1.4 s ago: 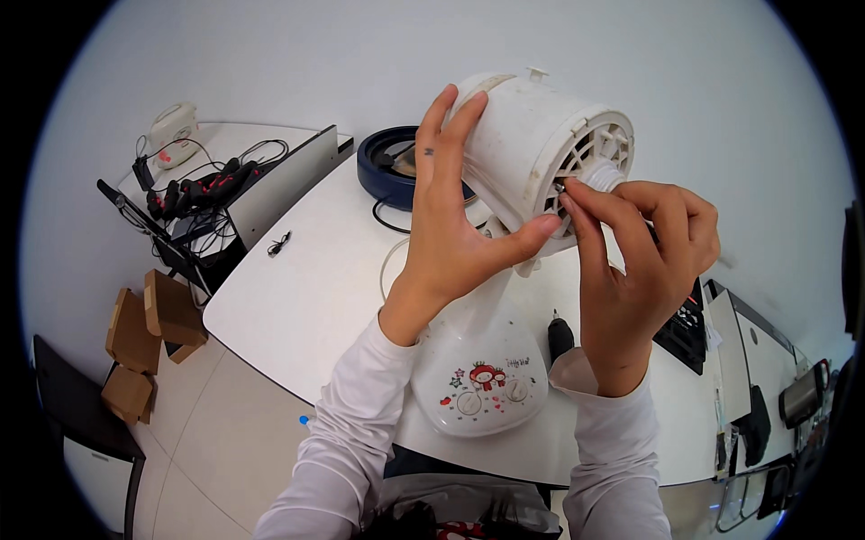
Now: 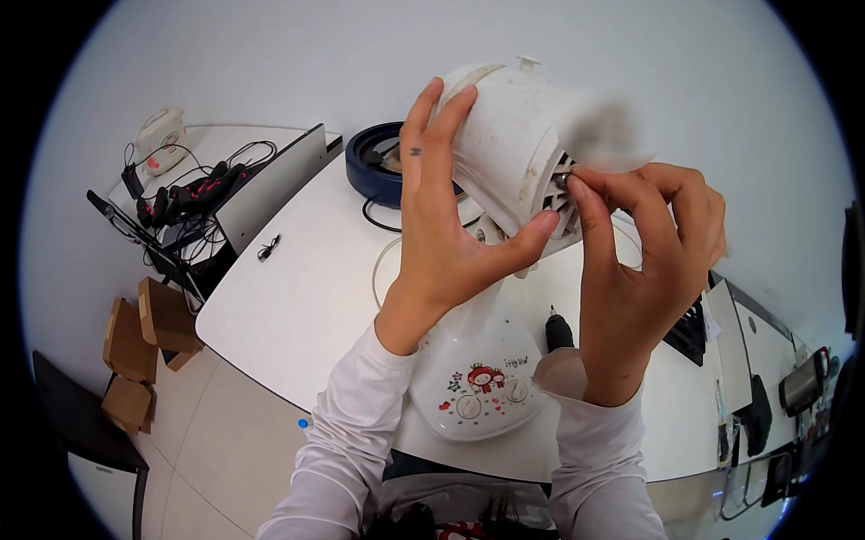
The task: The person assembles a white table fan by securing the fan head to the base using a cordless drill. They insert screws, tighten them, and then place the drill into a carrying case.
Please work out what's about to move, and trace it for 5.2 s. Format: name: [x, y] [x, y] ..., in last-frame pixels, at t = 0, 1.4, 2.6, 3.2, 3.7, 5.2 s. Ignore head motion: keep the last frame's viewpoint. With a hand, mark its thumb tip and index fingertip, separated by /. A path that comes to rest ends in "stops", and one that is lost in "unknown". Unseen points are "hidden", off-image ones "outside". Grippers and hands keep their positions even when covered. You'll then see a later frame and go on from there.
white table fan: [493, 250] [493, 245] [499, 235] [499, 234] [492, 234] [496, 228]
small metal screw: [562, 178] [557, 179] [551, 199] [557, 197] [558, 188] hidden
left hand: [543, 220]/[468, 94] [545, 217]/[473, 89] [561, 229]/[455, 100] [564, 227]/[457, 100] [555, 223]/[459, 100] [554, 227]/[462, 99]
right hand: [576, 188]/[585, 182] [576, 188]/[578, 183] [553, 214]/[574, 204] [566, 205]/[577, 202] [566, 200]/[580, 197] [535, 218]/[556, 193]

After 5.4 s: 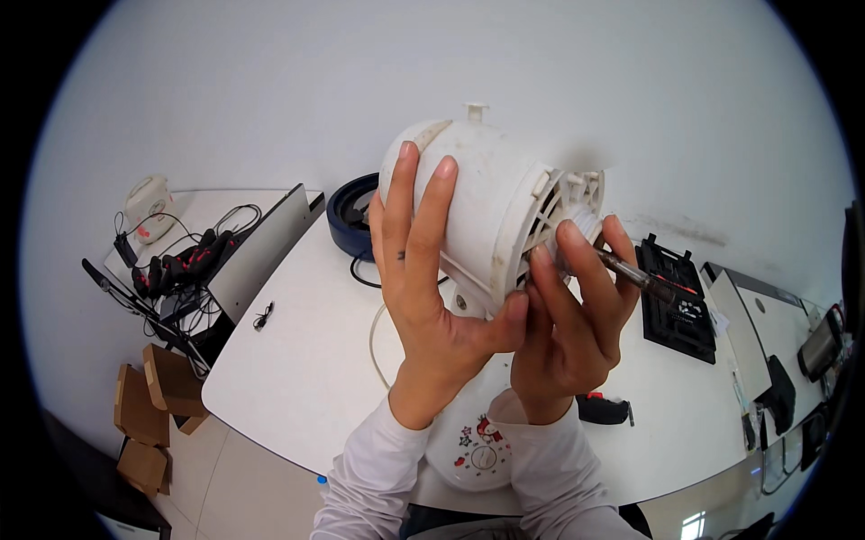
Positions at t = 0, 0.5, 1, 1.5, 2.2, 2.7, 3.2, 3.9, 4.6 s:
white table fan: [476, 300] [476, 302] [485, 304] [491, 326] [497, 331] [494, 333] [491, 333] [487, 312] [482, 312]
black and red cordless drill: [595, 409] [595, 409] [578, 396] [572, 391] [638, 383] [619, 358] [617, 358] [649, 340] [656, 328]
short screwdriver bit: hidden hidden hidden [552, 341] [562, 290] [518, 235] [515, 233] [517, 226] [522, 227]
left hand: [540, 288]/[442, 164] [538, 286]/[444, 165] [517, 279]/[438, 159] [490, 269]/[433, 150] [498, 270]/[466, 160] [497, 271]/[477, 163] [501, 272]/[481, 163] [523, 279]/[410, 150] [524, 276]/[418, 150]
right hand: [513, 277]/[528, 246] [512, 277]/[522, 246] [577, 305]/[590, 275] [593, 423]/[595, 372] [616, 445]/[625, 395] [597, 431]/[608, 373] [593, 432]/[605, 375] [642, 420]/[648, 362] [656, 417]/[658, 355]

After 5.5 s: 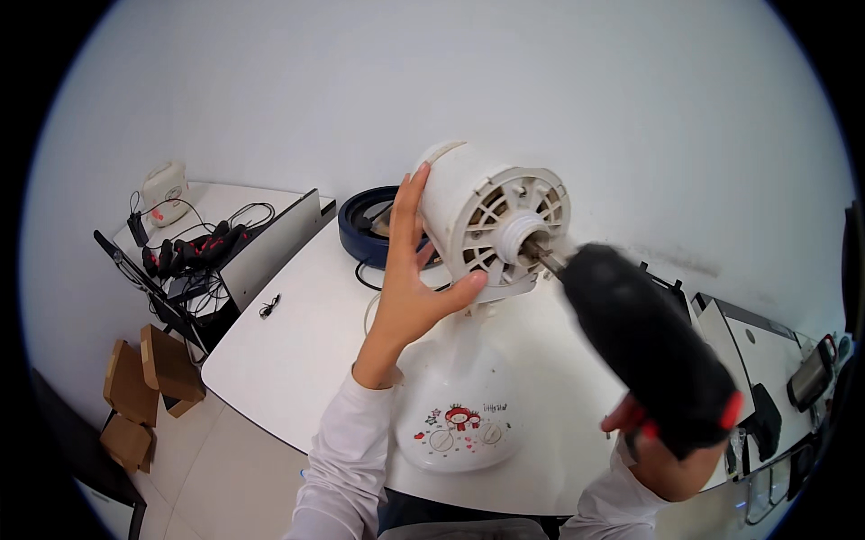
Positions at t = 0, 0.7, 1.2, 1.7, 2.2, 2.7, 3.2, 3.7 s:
white table fan: [466, 305] [490, 303] [492, 300] [493, 302] [484, 304] [469, 304] [472, 317] [471, 333]
black and red cordless drill: [649, 354] [641, 301] [625, 305] [628, 307] [642, 284] [641, 275] [683, 320] [583, 415]
short screwdriver bit: hidden [548, 206] [525, 210] [530, 217] [527, 201] [526, 194] [599, 218] [564, 376]
left hand: [487, 278]/[426, 166] [476, 272]/[449, 179] [480, 273]/[454, 183] [483, 276]/[461, 183] [480, 268]/[466, 184] [481, 269]/[461, 182] [478, 264]/[458, 179] [475, 256]/[429, 156]
right hand: [633, 420]/[658, 351] [645, 366]/[637, 297] [627, 368]/[621, 315] [635, 368]/[625, 315] [658, 364]/[660, 298] [665, 352]/[658, 291] [662, 390]/[663, 328] [580, 441]/[591, 417]

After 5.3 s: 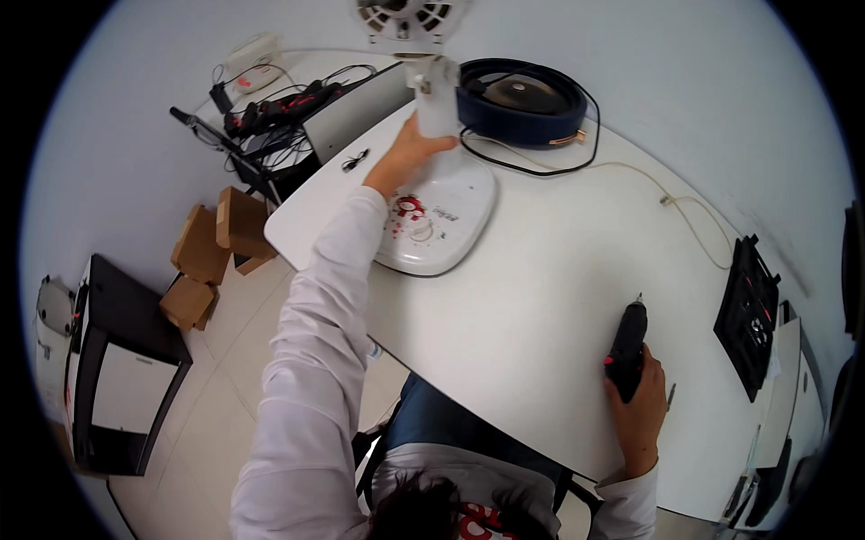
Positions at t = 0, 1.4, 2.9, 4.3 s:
white table fan: [435, 128] [537, 162] stops
black and red cordless drill: [627, 351] [614, 355] [590, 354] [609, 456]
short screwdriver bit: [641, 294] [634, 287] [610, 280] hidden
long gray metal bit holder: [670, 397] [670, 397] [759, 362] [757, 367]
left hand: [454, 139]/[450, 117] [577, 337]/[622, 321] [550, 365]/[604, 352] [558, 397]/[569, 398]
right hand: [610, 383]/[647, 346] [638, 370]/[662, 346] [760, 369]/[763, 371] [604, 501]/[600, 477]

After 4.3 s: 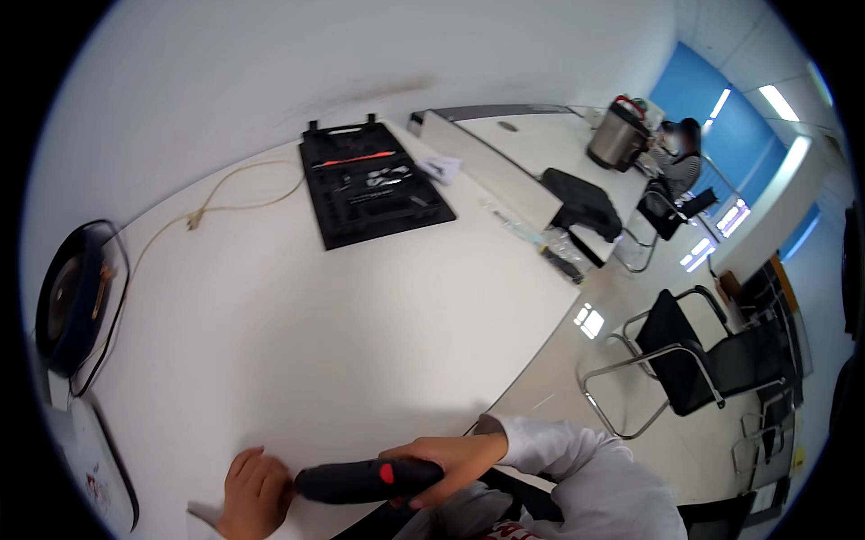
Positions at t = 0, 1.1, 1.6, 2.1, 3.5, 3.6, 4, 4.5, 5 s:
black and red cordless drill: [368, 481] [488, 310] [492, 307] [496, 306] [446, 301] [452, 304] [449, 302] [450, 301] [380, 328]
black plastic carrying case: [582, 202] [582, 202] [582, 202] [582, 202] [582, 202] [582, 202] [580, 200] [589, 199] [634, 176]
short screwdriver bit: hidden [312, 234] [344, 204] hidden hidden hidden hidden hidden hidden
left hand: [292, 482]/[291, 480] [311, 243]/[305, 243] [344, 210]/[332, 207] [496, 309]/[503, 238] [412, 248]/[419, 255] [415, 252]/[421, 258] [415, 252]/[422, 255] [418, 254]/[424, 260] [341, 275]/[359, 273]
right hand: [422, 506]/[393, 492] [526, 317]/[466, 320] [535, 313]/[478, 308] [529, 311]/[478, 310] [565, 303]/[547, 278] [588, 265]/[591, 243] [590, 232]/[589, 218] [584, 212]/[593, 204] [644, 217]/[648, 213]

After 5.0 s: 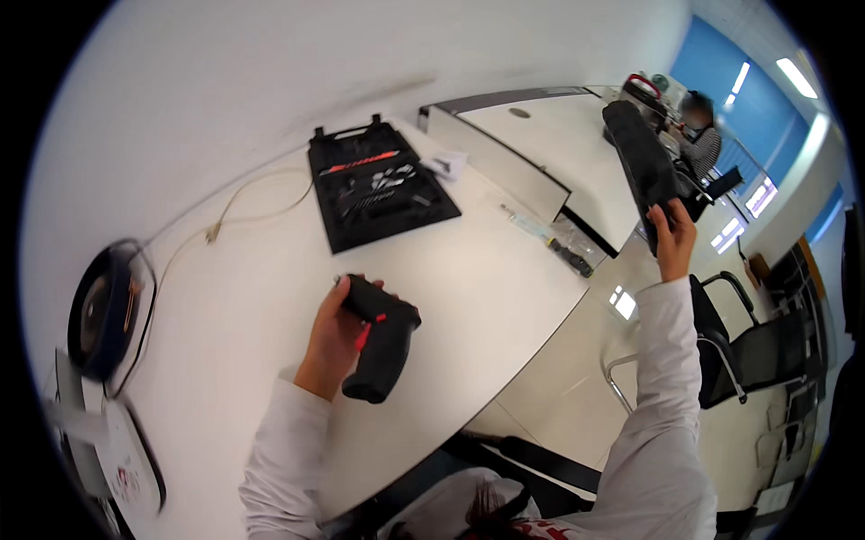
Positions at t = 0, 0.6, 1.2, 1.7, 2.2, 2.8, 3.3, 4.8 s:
black and red cordless drill: [383, 328] [264, 451] [272, 498] [291, 498] [385, 423] [441, 348] [444, 344] hidden
black plastic carrying case: [643, 165] [444, 326] [413, 381] [401, 392] [402, 346] [396, 355] [395, 354] [414, 373]
left hand: [344, 280]/[362, 277] [201, 393]/[226, 382] [202, 457]/[217, 438] [221, 466]/[235, 448] [318, 406]/[317, 371] [402, 338]/[383, 323] [398, 363]/[378, 334] [401, 439]/[391, 401]
right hand: [654, 208]/[659, 203] [497, 376]/[515, 349] [431, 450]/[431, 427] [418, 438]/[403, 437] [318, 271]/[320, 256] [315, 299]/[318, 284] [329, 314]/[326, 301] [403, 439]/[365, 410]

